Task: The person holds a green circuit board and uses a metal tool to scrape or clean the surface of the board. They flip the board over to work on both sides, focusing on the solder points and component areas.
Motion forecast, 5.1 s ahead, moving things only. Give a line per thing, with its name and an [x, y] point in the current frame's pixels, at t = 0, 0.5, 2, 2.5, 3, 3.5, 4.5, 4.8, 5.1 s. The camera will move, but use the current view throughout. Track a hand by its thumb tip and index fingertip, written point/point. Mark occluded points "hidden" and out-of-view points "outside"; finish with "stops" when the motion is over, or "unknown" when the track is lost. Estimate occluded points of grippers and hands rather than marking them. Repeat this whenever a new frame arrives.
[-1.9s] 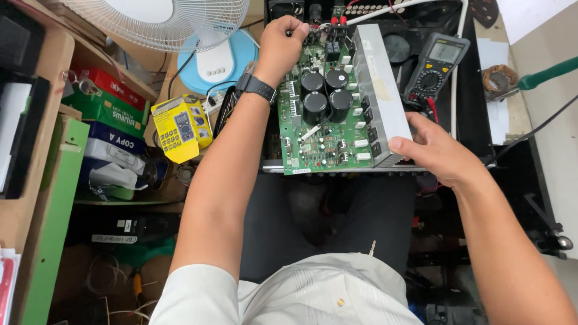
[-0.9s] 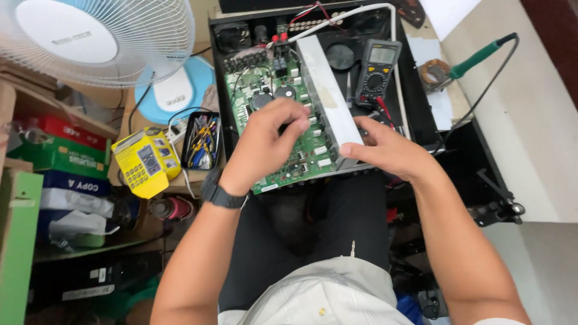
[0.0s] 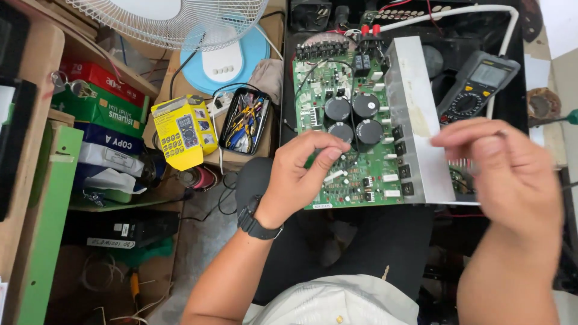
metal tweezers: [483, 138] [421, 126] [397, 133] [396, 135] [394, 137] [400, 145] [407, 154] [405, 147] [391, 140]
left hand: [336, 149]/[344, 150] [336, 139]/[345, 145] [342, 149]/[343, 142] [344, 151]/[344, 147] [341, 156]/[343, 149] [340, 154]/[345, 151] [352, 162]/[353, 153] [343, 149]/[353, 150] [339, 146]/[348, 146]
right hand: [478, 138]/[447, 142] [425, 121]/[407, 123] [376, 134]/[388, 125] [373, 138]/[387, 128] [372, 139]/[386, 128] [381, 148]/[396, 136] [378, 158]/[391, 152] [380, 154]/[390, 146] [369, 147]/[377, 136]

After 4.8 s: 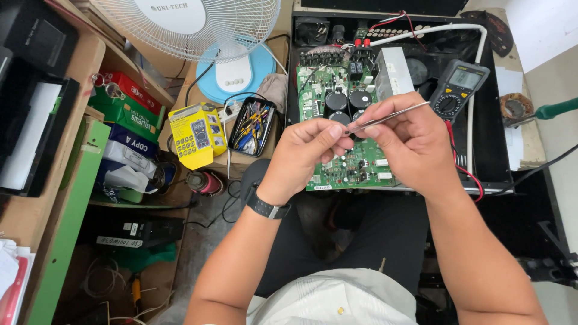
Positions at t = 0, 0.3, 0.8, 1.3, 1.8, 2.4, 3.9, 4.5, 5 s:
metal tweezers: [387, 117] [377, 113] [374, 105] [387, 111] [407, 120] [364, 133] [352, 133] stops
left hand: [339, 128]/[348, 131] [336, 128]/[344, 130] [332, 124]/[338, 122] [332, 126]/[336, 122] [331, 129]/[334, 125] [309, 129]/[311, 116] [312, 135]/[311, 124] stops
right hand: [369, 126]/[376, 119] [360, 121]/[366, 111] [357, 113]/[362, 102] [368, 116]/[377, 108] [387, 129]/[395, 120] [353, 144]/[354, 138] stops

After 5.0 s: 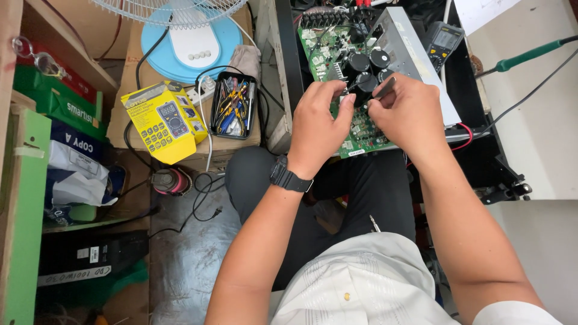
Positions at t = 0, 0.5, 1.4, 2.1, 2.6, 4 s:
metal tweezers: [382, 92] [383, 92] [382, 96] [377, 97] [379, 102] [401, 91]
right hand: [377, 100]/[376, 98] [379, 100]/[377, 97] [377, 103]/[375, 100] [372, 103]/[371, 102] [373, 106]/[372, 105] [389, 119]/[366, 110]

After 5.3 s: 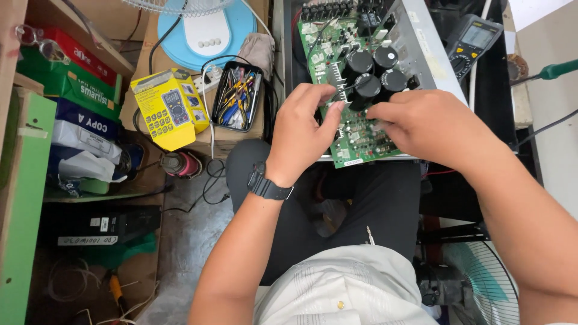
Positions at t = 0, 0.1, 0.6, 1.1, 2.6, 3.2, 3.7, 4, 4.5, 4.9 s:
green circuit board with aluminium heatsink: [377, 85] [377, 85] [379, 85] [392, 83] [382, 84] stops
metal tweezers: hidden hidden [511, 92] [538, 95] [422, 110] [413, 113] [411, 113] [409, 112] [410, 111] [417, 108]
left hand: [340, 105]/[335, 92] [339, 105]/[336, 92] [348, 109]/[342, 91] [393, 167]/[382, 133] [356, 139]/[357, 124] stops
right hand: [389, 124]/[372, 116] [403, 118]/[384, 109] [447, 101]/[455, 81] [437, 121]/[456, 83] [383, 117]/[379, 108] stops

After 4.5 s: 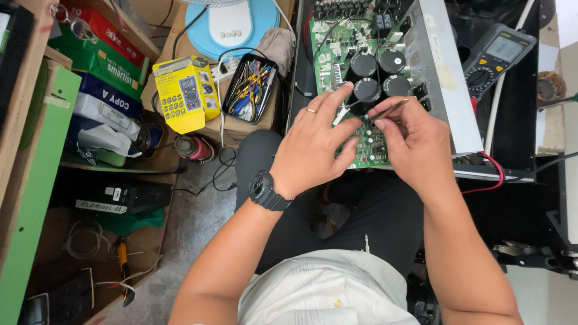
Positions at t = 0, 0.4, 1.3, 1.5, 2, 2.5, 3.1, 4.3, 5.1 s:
green circuit board with aluminium heatsink: [385, 88] [386, 87] [385, 89] [384, 88] [382, 87] [394, 80] [454, 50] outside outside
metal tweezers: [387, 111] [388, 109] [416, 111] [507, 124] [473, 145] [471, 124] [468, 92] stops
left hand: [352, 140]/[355, 126] [353, 140]/[356, 125] [352, 140]/[359, 122] [363, 151]/[359, 123] [364, 168]/[363, 121] [372, 159]/[373, 108] [374, 113]/[392, 64] [382, 5]/outside [380, 15]/[416, 4]
right hand: [385, 121]/[377, 112] [386, 120]/[377, 111] [402, 121]/[403, 110] [484, 135]/[478, 125] [424, 157]/[453, 128] [448, 127]/[482, 142] [521, 39]/[536, 55] outside [506, 22]/outside

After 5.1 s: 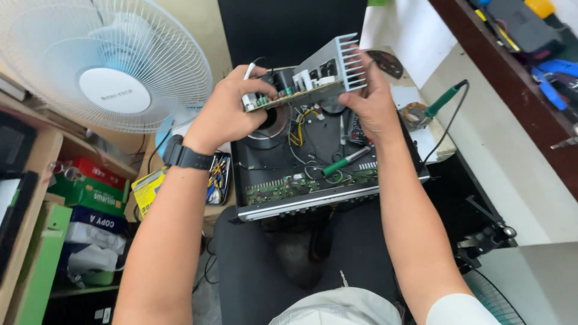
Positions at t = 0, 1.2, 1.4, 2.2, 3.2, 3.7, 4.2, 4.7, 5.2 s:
green circuit board with aluminium heatsink: [303, 86] [254, 80] [281, 104] [302, 162] [299, 153] [301, 157] [302, 155] [300, 156] [308, 157]
left hand: [259, 112]/[276, 101] [224, 113]/[226, 78] [231, 127]/[236, 120] [251, 143]/[256, 138] [249, 134]/[256, 131] [253, 135]/[259, 137] [254, 134]/[262, 136] [253, 135]/[261, 137] [266, 144]/[267, 140]

